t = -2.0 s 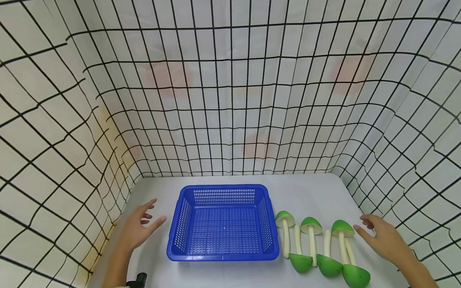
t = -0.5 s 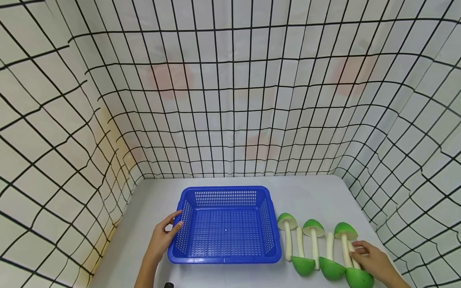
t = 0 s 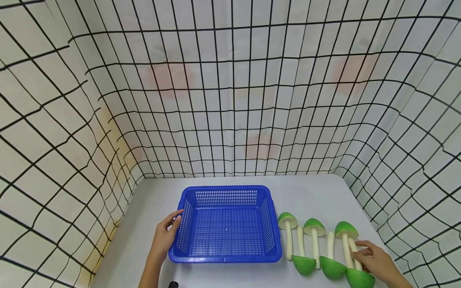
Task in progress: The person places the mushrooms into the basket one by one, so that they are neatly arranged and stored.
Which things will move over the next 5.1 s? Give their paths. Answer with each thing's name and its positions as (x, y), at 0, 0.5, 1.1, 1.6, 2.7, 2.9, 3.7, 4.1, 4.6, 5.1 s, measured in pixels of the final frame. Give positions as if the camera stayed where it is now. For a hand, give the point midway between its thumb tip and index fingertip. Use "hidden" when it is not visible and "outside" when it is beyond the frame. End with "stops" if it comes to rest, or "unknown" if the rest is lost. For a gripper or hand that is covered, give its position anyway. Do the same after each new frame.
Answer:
green-capped toy mushroom: (358, 266) (363, 267) (361, 261) (356, 252) (313, 225) (305, 221) (276, 215) (262, 217) (247, 219) (233, 222)
right hand: (355, 246) (359, 245) (356, 236) (351, 227) (313, 203) (304, 200) (278, 196) (264, 199) (249, 201) (236, 205)

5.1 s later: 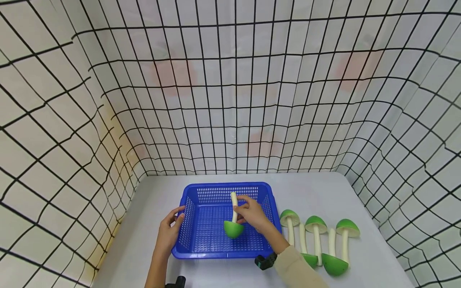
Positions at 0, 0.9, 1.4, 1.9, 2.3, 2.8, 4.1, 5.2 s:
green-capped toy mushroom: (235, 219) (212, 223) (202, 228) stops
right hand: (238, 202) (215, 207) (205, 213) (204, 218) (208, 217) (226, 212) (271, 206) (306, 217)

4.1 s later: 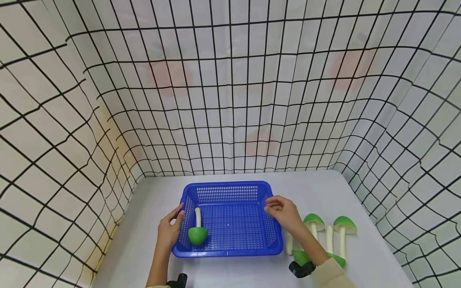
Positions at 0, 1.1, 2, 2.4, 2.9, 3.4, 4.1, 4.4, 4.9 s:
green-capped toy mushroom: (343, 236) (343, 236) (343, 236) (343, 236) (348, 239) (348, 238) (350, 230) (350, 224) (339, 216)
right hand: (268, 205) (304, 215) (336, 228) (342, 236) (349, 239) (345, 239) (350, 232) (349, 226) (337, 217)

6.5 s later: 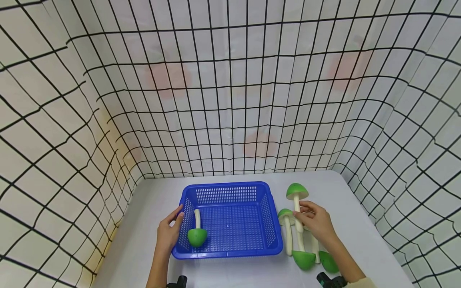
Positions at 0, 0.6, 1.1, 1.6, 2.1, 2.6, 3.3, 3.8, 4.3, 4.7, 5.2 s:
green-capped toy mushroom: (297, 204) (283, 201) (272, 202) (264, 203) (255, 203) (243, 206) (229, 208) (226, 211) (217, 214) (213, 216) (209, 219)
right hand: (297, 207) (284, 204) (273, 205) (265, 205) (255, 206) (244, 209) (231, 210) (227, 213) (220, 217) (216, 219) (212, 221)

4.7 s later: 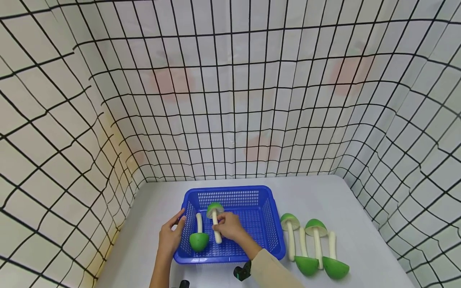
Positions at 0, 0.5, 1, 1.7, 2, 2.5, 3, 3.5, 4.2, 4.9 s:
right hand: (218, 223) (214, 225) (213, 226) (216, 226) (220, 223) (227, 220) (235, 218) (243, 215) (256, 213) (279, 210)

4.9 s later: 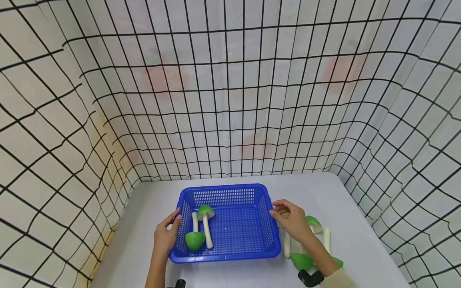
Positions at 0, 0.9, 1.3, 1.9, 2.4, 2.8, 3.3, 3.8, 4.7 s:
green-capped toy mushroom: (327, 248) (327, 248) (327, 248) (327, 248) (328, 253) (328, 253) (329, 249) (326, 239) (305, 224)
right hand: (274, 208) (301, 217) (313, 222) (321, 233) (329, 239) (329, 239) (331, 235) (328, 225) (307, 209)

